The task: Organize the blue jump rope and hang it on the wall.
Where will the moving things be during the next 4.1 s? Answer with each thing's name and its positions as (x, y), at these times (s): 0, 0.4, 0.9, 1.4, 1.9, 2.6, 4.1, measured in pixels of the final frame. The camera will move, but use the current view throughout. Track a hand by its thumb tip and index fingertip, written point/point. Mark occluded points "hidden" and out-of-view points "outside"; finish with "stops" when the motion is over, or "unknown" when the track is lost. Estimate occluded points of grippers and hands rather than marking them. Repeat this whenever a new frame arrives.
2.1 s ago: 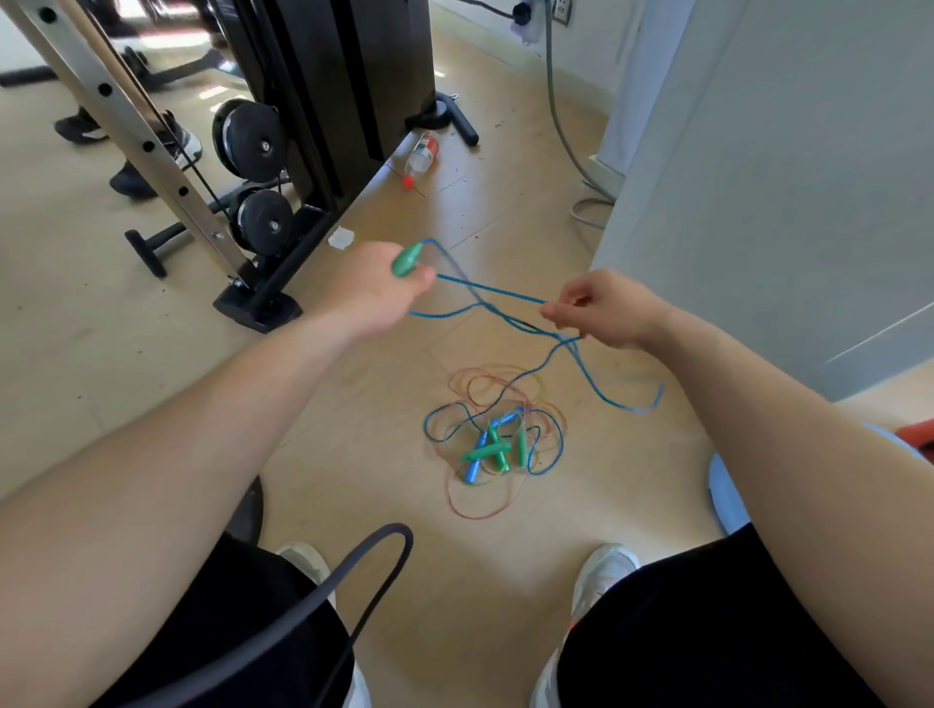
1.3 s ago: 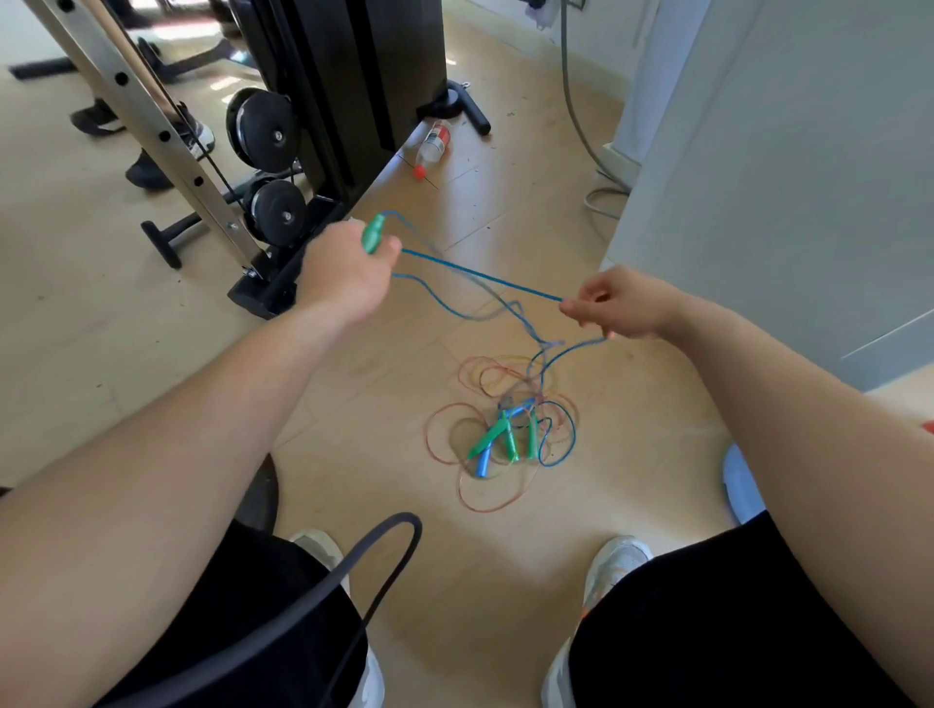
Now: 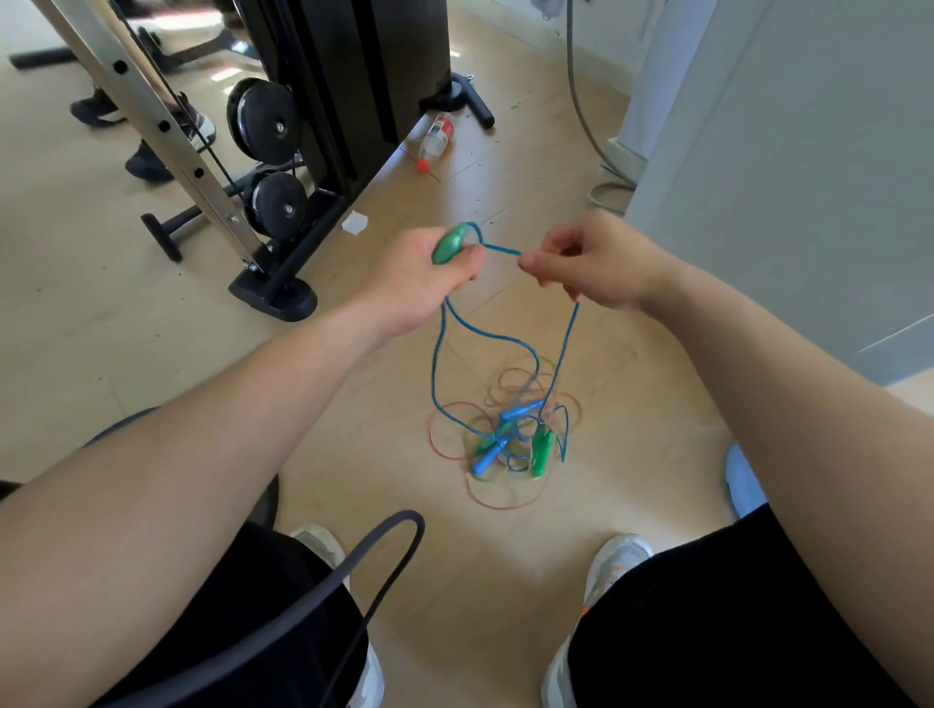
blue jump rope with green handles: (489, 321) (466, 308) (461, 296) (507, 316) (512, 326) (495, 325) (485, 361)
left hand: (477, 249)/(467, 279) (425, 264)/(406, 285) (392, 217)/(395, 244) (479, 247)/(474, 276) (508, 278)/(513, 298) (485, 276)/(479, 302) (495, 321)/(498, 336)
right hand: (520, 260)/(546, 285) (559, 272)/(565, 296) (571, 278)/(595, 302) (522, 258)/(542, 280) (506, 280)/(515, 301) (522, 285)/(536, 307) (512, 309)/(524, 340)

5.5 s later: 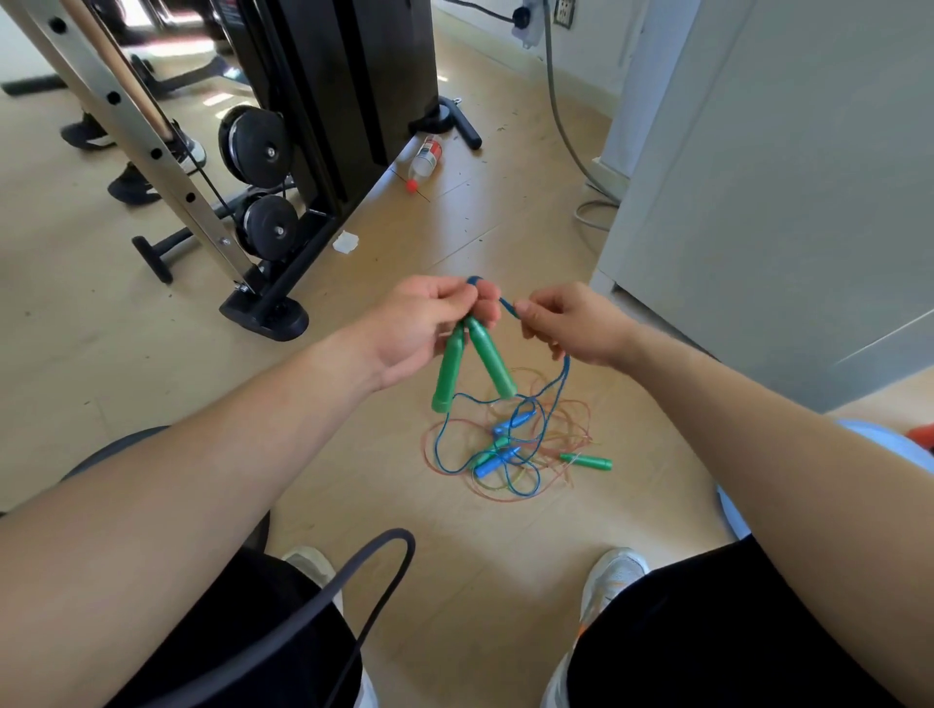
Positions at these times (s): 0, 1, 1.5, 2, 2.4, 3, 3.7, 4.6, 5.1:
blue jump rope with green handles: (487, 358) (471, 352) (492, 337) (496, 371) (498, 379) (494, 376) (498, 368) (480, 371) (476, 365)
left hand: (475, 296)/(496, 298) (472, 313)/(463, 280) (487, 321)/(498, 279) (479, 309)/(506, 304) (490, 325)/(513, 335) (485, 311)/(494, 322) (479, 309)/(487, 308) (505, 350)/(495, 314) (487, 373)/(491, 339)
right hand: (511, 304)/(529, 336) (471, 349)/(505, 354) (478, 362)/(487, 334) (502, 308)/(510, 334) (504, 347)/(509, 344) (504, 333)/(505, 328) (518, 325)/(511, 304) (503, 332)/(506, 343) (490, 328)/(503, 340)

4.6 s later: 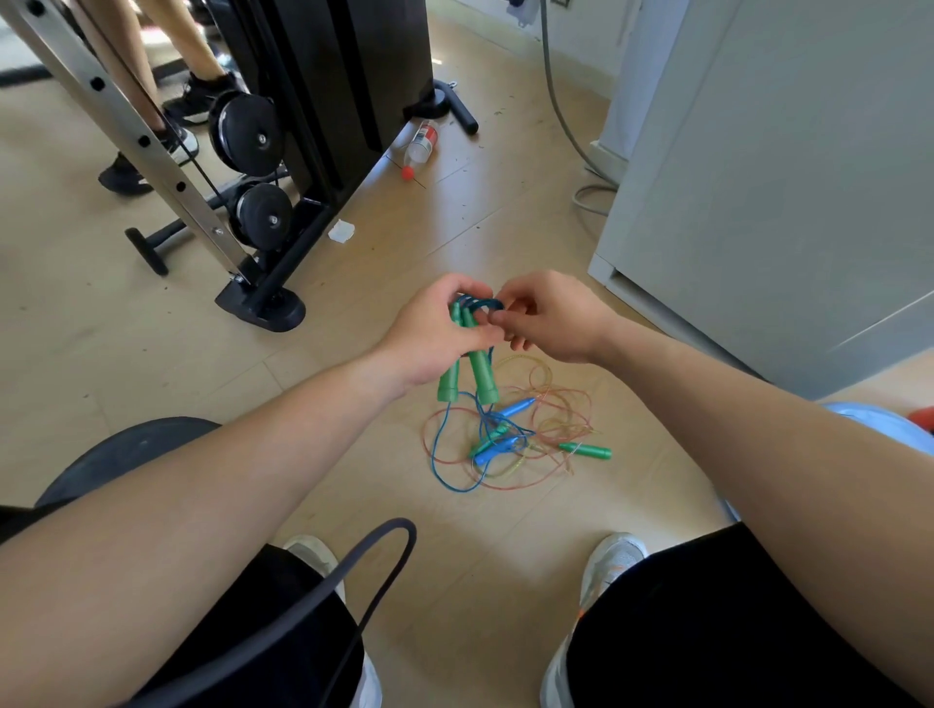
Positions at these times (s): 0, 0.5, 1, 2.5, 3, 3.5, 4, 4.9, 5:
blue jump rope with green handles: (476, 358) (472, 352) (467, 348) (468, 341) stops
left hand: (500, 336)/(489, 300) (483, 360)/(486, 325) (453, 353)/(472, 326) (463, 345)/(474, 308) (447, 349)/(468, 321) (459, 342)/(481, 314) (441, 342)/(467, 322) (466, 344)/(494, 320) (464, 345)/(494, 319)
right hand: (498, 318)/(501, 329) (485, 314)/(498, 326) (512, 322)/(512, 321) (494, 339)/(488, 313) (516, 308)/(497, 303) (489, 358)/(506, 348) (511, 302)/(513, 329) (481, 345)/(493, 323) (482, 336)/(506, 332)

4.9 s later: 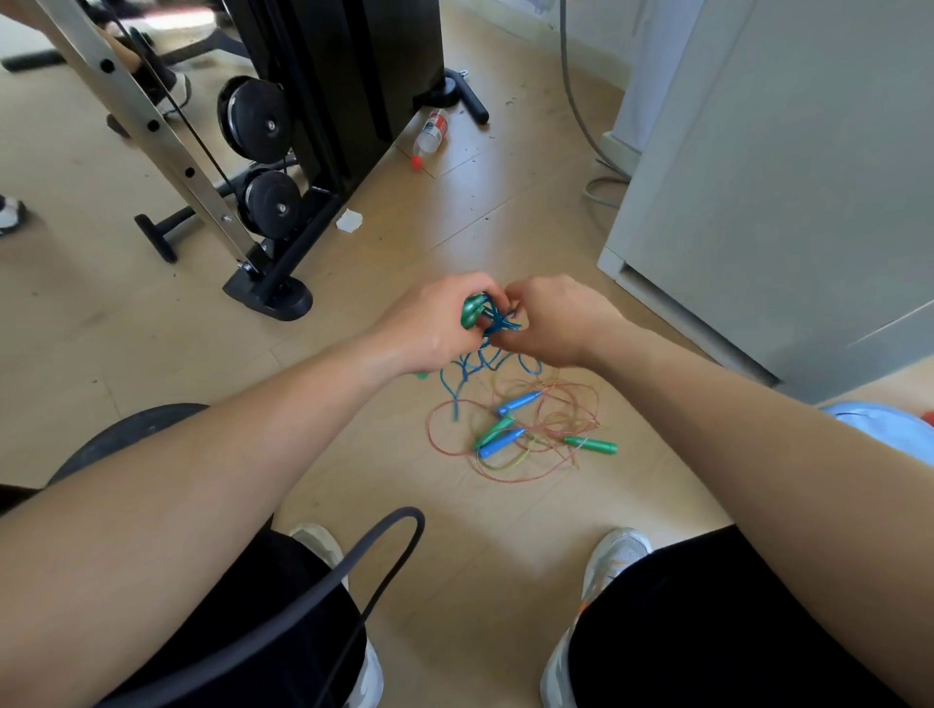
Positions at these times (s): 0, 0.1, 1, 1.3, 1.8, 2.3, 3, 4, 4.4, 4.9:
blue jump rope with green handles: (482, 328) (482, 331) (483, 333) (480, 342) (474, 329) (491, 340) (468, 325) (479, 295) (486, 298) (486, 302)
left hand: (474, 334)/(503, 310) (472, 335)/(503, 309) (472, 334)/(505, 304) (461, 332)/(489, 305) (460, 331)/(485, 304) (468, 333)/(486, 310) (449, 304)/(462, 273) (479, 254)/(486, 227) (482, 255)/(483, 230) (457, 250)/(465, 256)
right hand: (489, 335)/(502, 313) (490, 327)/(514, 323) (502, 344)/(511, 342) (518, 320)/(531, 337) (548, 340)/(549, 298) (523, 324)/(534, 342) (606, 355)/(607, 370) (448, 335)/(462, 344) (459, 318)/(494, 333) (475, 328)/(507, 330)

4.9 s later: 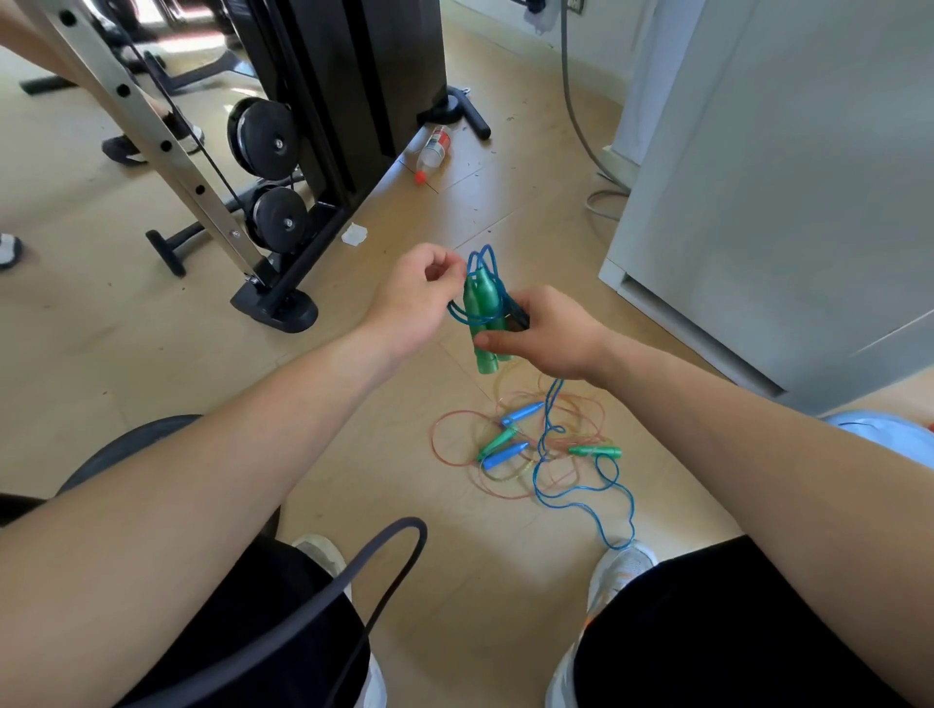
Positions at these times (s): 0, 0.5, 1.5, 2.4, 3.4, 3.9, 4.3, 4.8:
blue jump rope with green handles: (487, 314) (488, 325) (486, 344) (507, 363) (514, 364) (504, 354) (525, 340) (485, 277)
left hand: (458, 263)/(466, 270) (497, 281)/(473, 302) (475, 323)/(471, 318) (488, 339)/(481, 341) (493, 331)/(487, 324) (478, 321)/(471, 325) (490, 314)/(488, 313) (449, 267)/(451, 273)
right hand: (477, 340)/(508, 341) (484, 352)/(505, 349) (489, 365)/(492, 344) (546, 257)/(547, 270) (499, 279)/(510, 327) (495, 305)/(504, 325) (533, 286)/(543, 307) (480, 347)/(484, 376)

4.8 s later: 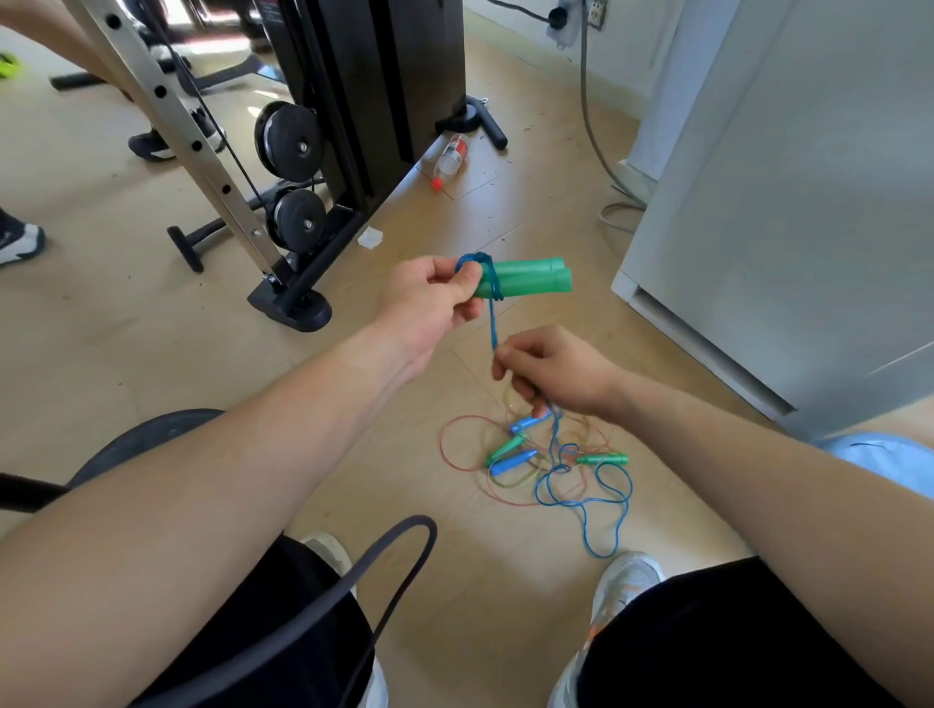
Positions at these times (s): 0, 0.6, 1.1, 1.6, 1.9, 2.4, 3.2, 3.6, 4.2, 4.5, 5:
blue jump rope with green handles: (508, 285) (531, 353) (504, 288) (532, 335) (534, 346) (528, 288) (546, 319) (494, 280) (530, 320) (509, 265) (492, 319)
left hand: (473, 273)/(475, 279) (504, 324)/(503, 320) (467, 268)/(465, 274) (502, 309)/(502, 304) (507, 314)/(504, 311) (486, 271)/(487, 274) (509, 293)/(507, 294) (460, 261)/(455, 265) (490, 293)/(487, 294) (463, 259)/(467, 267) (483, 303)/(477, 302)
right hand: (500, 353)/(503, 382) (537, 306)/(553, 318) (497, 353)/(505, 385) (542, 312)/(553, 328) (539, 295)/(556, 308) (542, 316)/(545, 345) (548, 287)/(564, 307) (505, 341)/(513, 367) (548, 296)/(560, 326) (524, 332)/(527, 374) (502, 337)/(516, 359)

